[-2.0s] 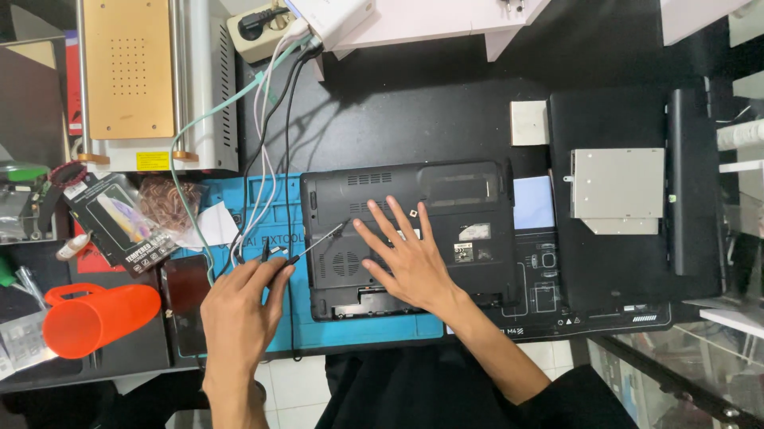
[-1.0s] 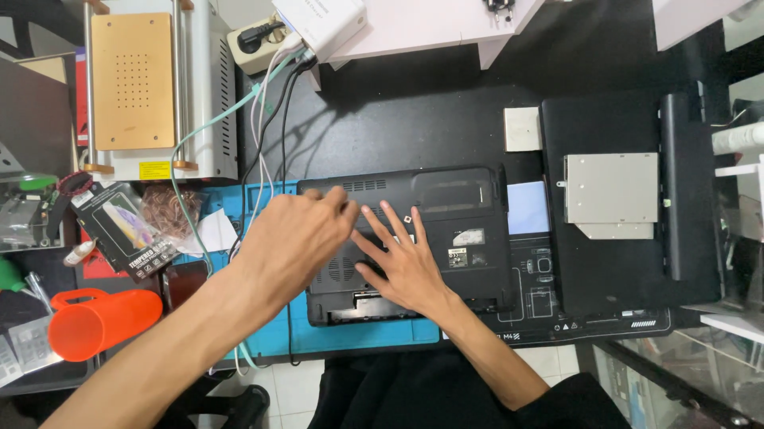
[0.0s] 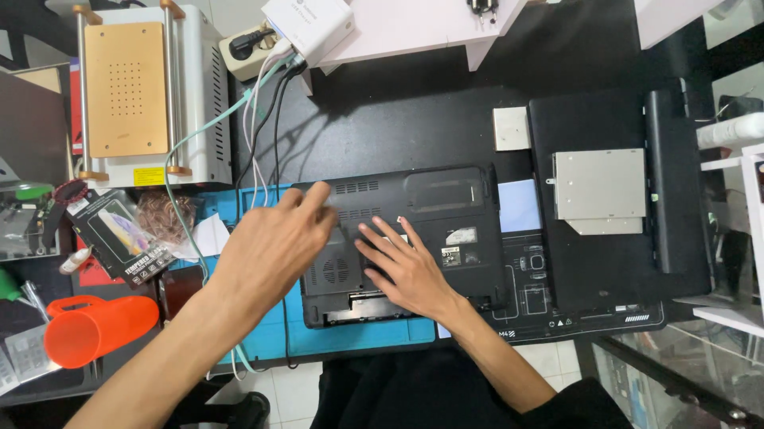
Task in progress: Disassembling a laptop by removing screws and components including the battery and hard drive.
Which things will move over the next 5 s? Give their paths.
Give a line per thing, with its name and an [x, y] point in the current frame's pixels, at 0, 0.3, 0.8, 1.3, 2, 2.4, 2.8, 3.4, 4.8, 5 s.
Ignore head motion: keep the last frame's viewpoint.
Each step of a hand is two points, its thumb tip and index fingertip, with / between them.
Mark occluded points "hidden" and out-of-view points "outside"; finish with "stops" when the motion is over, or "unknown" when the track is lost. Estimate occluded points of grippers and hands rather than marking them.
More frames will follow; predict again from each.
black-handled screwdriver: [335, 223] [329, 224] [353, 238] [370, 218] hidden hidden hidden hidden [407, 218] [410, 216]
left hand: [301, 237]/[311, 220] [309, 237]/[295, 228] [344, 250]/[326, 239] [359, 233]/[343, 224] [378, 230]/[384, 215] [385, 224]/[386, 213] [391, 230]/[395, 213] [382, 226]/[391, 208] [361, 226]/[382, 204] [374, 220]/[383, 203]
right hand: [368, 273]/[359, 243] [387, 258]/[386, 231] [398, 249]/[397, 241] [406, 244]/[410, 218] [403, 245]/[412, 211] [404, 246]/[414, 214] [405, 246]/[414, 213] [403, 245]/[413, 213] [416, 238]/[413, 222] [415, 238]/[413, 222]

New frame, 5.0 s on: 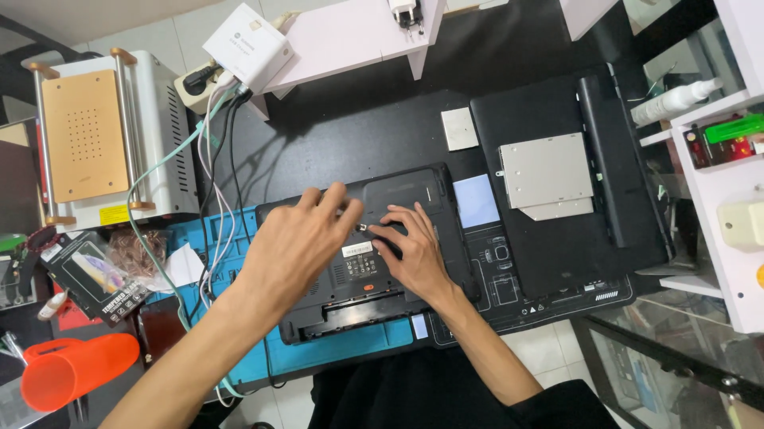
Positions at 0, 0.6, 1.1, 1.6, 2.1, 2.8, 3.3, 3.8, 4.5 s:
black-handled screwdriver: [357, 224] [347, 231] [377, 239] [419, 209] hidden hidden hidden hidden [440, 208]
left hand: [322, 233]/[328, 216] [313, 244]/[320, 225] [351, 247]/[353, 231] [387, 223]/[398, 209] [434, 214]/[444, 201] [442, 203]/[449, 193] [436, 207]/[434, 207] [440, 206]/[441, 201] [414, 208]/[416, 200]
right hand: [376, 245]/[371, 230] [379, 244]/[379, 224] [402, 255]/[401, 248] [443, 242]/[450, 217] [444, 242]/[450, 222] [443, 243]/[449, 224] [442, 243]/[449, 227] [443, 242]/[449, 226] [445, 241]/[462, 214]

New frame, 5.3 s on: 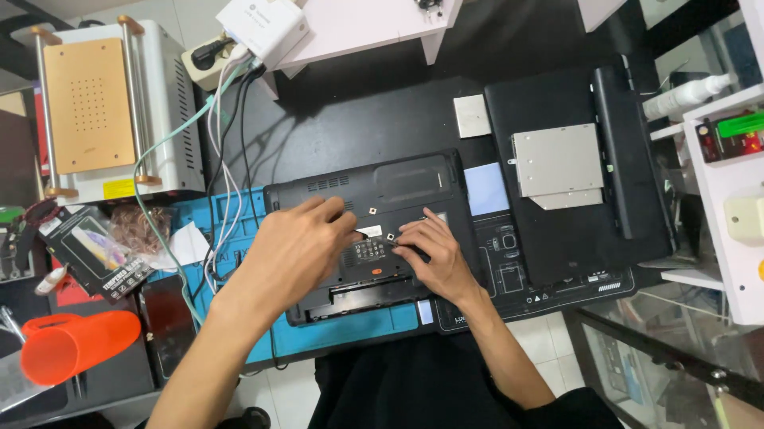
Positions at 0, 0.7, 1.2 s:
black-handled screwdriver: [361, 236] [242, 234] [231, 215]
left hand: [355, 240]/[340, 234] [233, 245]/[221, 247] [226, 227]/[209, 235]
right hand: [397, 251]/[399, 241] [327, 276]/[310, 239] [299, 280]/[281, 239]

